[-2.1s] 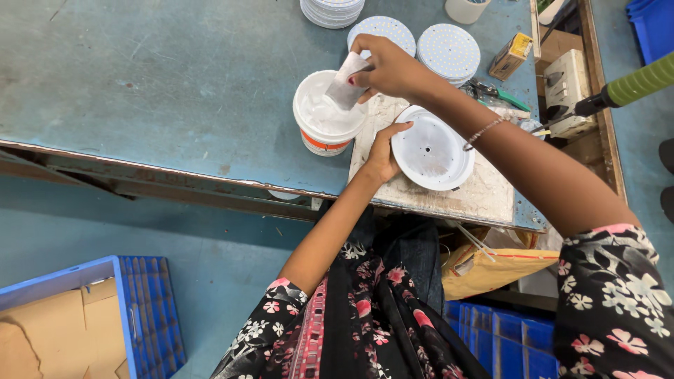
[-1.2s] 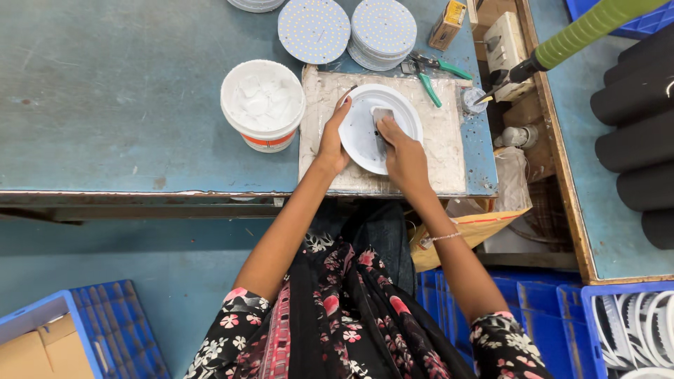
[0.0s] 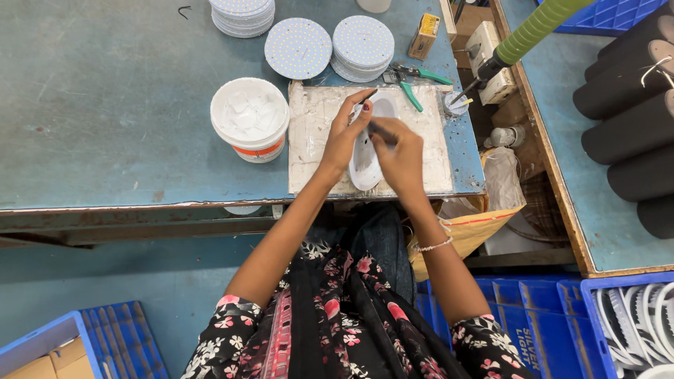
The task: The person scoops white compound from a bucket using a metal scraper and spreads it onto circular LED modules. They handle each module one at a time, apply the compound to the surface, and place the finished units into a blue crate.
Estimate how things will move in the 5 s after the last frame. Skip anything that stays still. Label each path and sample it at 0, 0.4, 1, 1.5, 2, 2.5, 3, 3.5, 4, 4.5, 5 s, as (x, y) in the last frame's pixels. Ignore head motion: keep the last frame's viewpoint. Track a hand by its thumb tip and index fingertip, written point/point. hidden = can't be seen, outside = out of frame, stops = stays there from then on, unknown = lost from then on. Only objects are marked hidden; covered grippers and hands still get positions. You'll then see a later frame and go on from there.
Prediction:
metal scraper: (381, 132) (365, 175) (382, 156) (376, 163) (379, 177) (371, 156) (381, 121) (385, 131) (356, 180) (365, 156) (380, 146)
left hand: (368, 106)/(374, 92) (352, 94)/(364, 89) (362, 103)/(367, 92) (361, 115)/(361, 99) (356, 118)/(356, 101) (351, 123)/(350, 105) (347, 126)/(350, 108) (346, 125)/(350, 108) (343, 115)/(351, 102) stops
right hand: (374, 135)/(370, 118) (375, 177)/(353, 163) (386, 164)/(380, 147) (369, 165)/(371, 160) (379, 183)/(370, 167) (370, 159)/(372, 144) (370, 129)/(374, 132) (379, 137)/(382, 143) (365, 184)/(347, 164) (371, 160)/(359, 144) (382, 149)/(374, 133)

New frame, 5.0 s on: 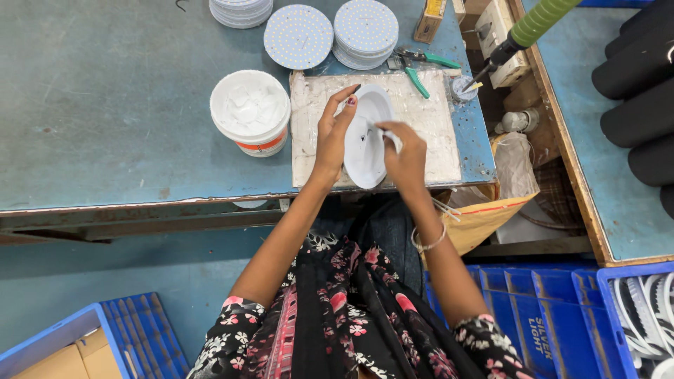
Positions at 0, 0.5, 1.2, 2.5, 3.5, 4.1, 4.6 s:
metal scraper: (385, 135) (387, 169) (357, 166) (419, 116) (401, 114) (349, 150) (379, 141)
white round lamp housing: (368, 137) (367, 138) (361, 137) (382, 117) stops
round LED board: (298, 36) (298, 36) (298, 36) (291, 36) (352, 125) (348, 140) (356, 155)
left hand: (352, 104)/(358, 89) (352, 111)/(358, 93) (337, 110)/(345, 94) (329, 15)/outside (297, 102)/(350, 90) (309, 127)/(355, 114) (337, 144)/(366, 136)
right hand: (388, 139)/(379, 122) (385, 171)/(379, 155) (362, 171)/(345, 152) (423, 118)/(421, 115) (402, 122)/(399, 103) (362, 178)/(346, 147) (372, 145)/(369, 123)

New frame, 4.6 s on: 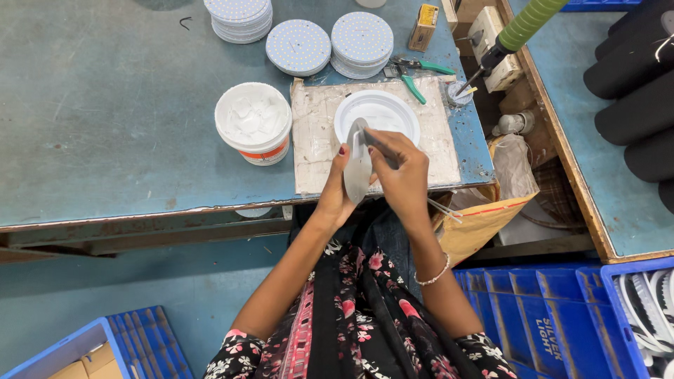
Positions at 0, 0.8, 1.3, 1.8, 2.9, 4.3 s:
metal scraper: (379, 146) (394, 144) (390, 161) (378, 148) (375, 166) (391, 137)
round LED board: (357, 161) (367, 166) (366, 167) (359, 163) (343, 152) (345, 144)
left hand: (338, 151)/(365, 143) (365, 183)/(364, 128) (360, 165)/(365, 133) (336, 151)/(367, 145) (308, 131)/(350, 127) (332, 153)/(329, 109)
right hand: (372, 151)/(368, 129) (385, 147)/(390, 148) (376, 164)/(380, 150) (374, 152)/(369, 134) (376, 169)/(367, 154) (378, 146)/(381, 137)

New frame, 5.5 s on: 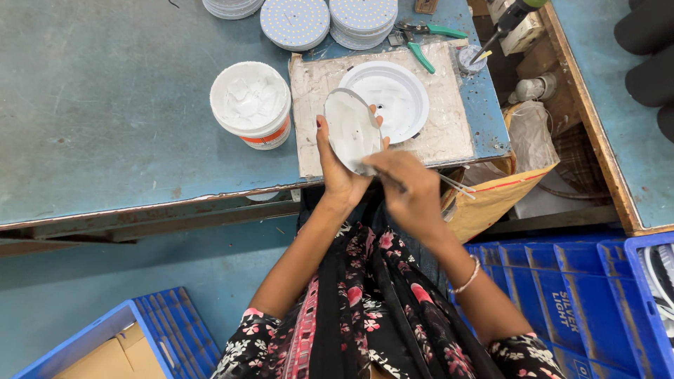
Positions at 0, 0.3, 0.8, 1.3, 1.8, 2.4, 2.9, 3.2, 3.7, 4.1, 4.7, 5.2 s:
metal scraper: (381, 174) (387, 132) (401, 120) (407, 131) (383, 126) (368, 146) (393, 157) (417, 175) (397, 179) (380, 160) (455, 91) (445, 94)
round LED board: (353, 132) (354, 134) (362, 135) (360, 130) (363, 138) (362, 136) (375, 139) (370, 136) (361, 132) (352, 129) (380, 79) (379, 102)
left hand: (313, 123)/(357, 102) (316, 121)/(359, 102) (323, 124)/(364, 104) (331, 131)/(362, 99) (343, 141)/(363, 106) (333, 126)/(369, 115) (339, 115)/(383, 107) (325, 111)/(381, 104) (318, 116)/(367, 102) (304, 114)/(357, 95) (404, 98)/(378, 49) (396, 125)/(387, 100)
right hand: (386, 172)/(371, 157) (388, 130)/(376, 115) (396, 125)/(394, 110) (399, 135)/(404, 130) (372, 135)/(380, 124) (375, 151)/(363, 136) (395, 157)/(380, 143) (416, 174)/(402, 160) (395, 182)/(387, 167) (395, 170)/(374, 144) (450, 97)/(454, 87) (442, 100)/(445, 90)

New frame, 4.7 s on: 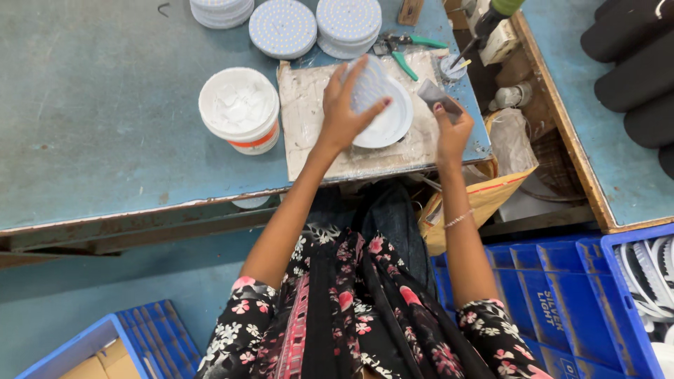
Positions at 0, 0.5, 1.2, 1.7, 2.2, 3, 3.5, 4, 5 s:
metal scraper: (438, 99) (429, 102) (410, 106) (433, 103) (437, 102) (597, 288) outside (561, 323) (250, 105)
white round lamp housing: (375, 111) (366, 110) (313, 164) (74, 134) (126, 37) hidden hidden hidden (135, 5)
round LED board: (366, 86) (367, 109) (318, 163) (76, 131) (126, 35) hidden hidden hidden (136, 3)
white round lamp housing: hidden hidden outside outside outside outside outside outside (375, 134)
left hand: (390, 105)/(364, 58) (383, 132)/(374, 108) (268, 179)/(271, 165) (60, 171)/(44, 155) (111, 29)/(92, 25) unknown
right hand: (434, 104)/(437, 95) (426, 108)/(429, 98) (407, 112)/(411, 102) (431, 111)/(438, 105) (434, 107)/(437, 100) unknown

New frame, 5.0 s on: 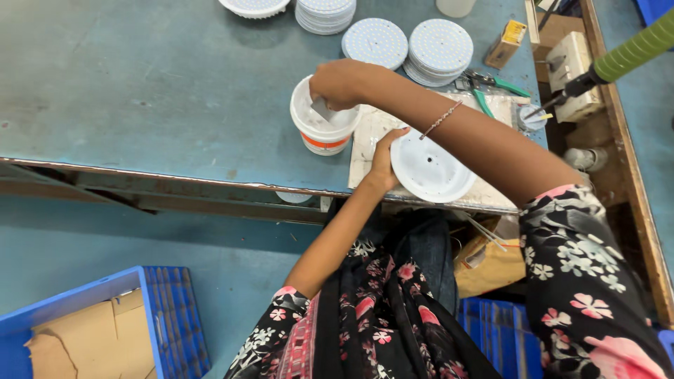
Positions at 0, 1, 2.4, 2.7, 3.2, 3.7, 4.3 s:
metal scraper: (322, 107) (324, 84) (463, 148) (454, 131) (417, 179) (449, 166) (425, 187)
white round lamp housing: (432, 163) (435, 160) (426, 152) (430, 154) (429, 151) (427, 149) (430, 157)
left hand: (404, 130)/(417, 132) (405, 129)/(420, 130) (403, 131)/(415, 114) (422, 133)/(432, 111) (422, 115)/(435, 106) (421, 109)/(431, 105) (423, 131)/(431, 114)
right hand: (334, 105)/(318, 102) (324, 90)/(328, 73) (458, 150)/(456, 140) (447, 133)/(450, 131) (422, 180)/(409, 161) (454, 178)/(443, 161) (418, 192)/(423, 173)

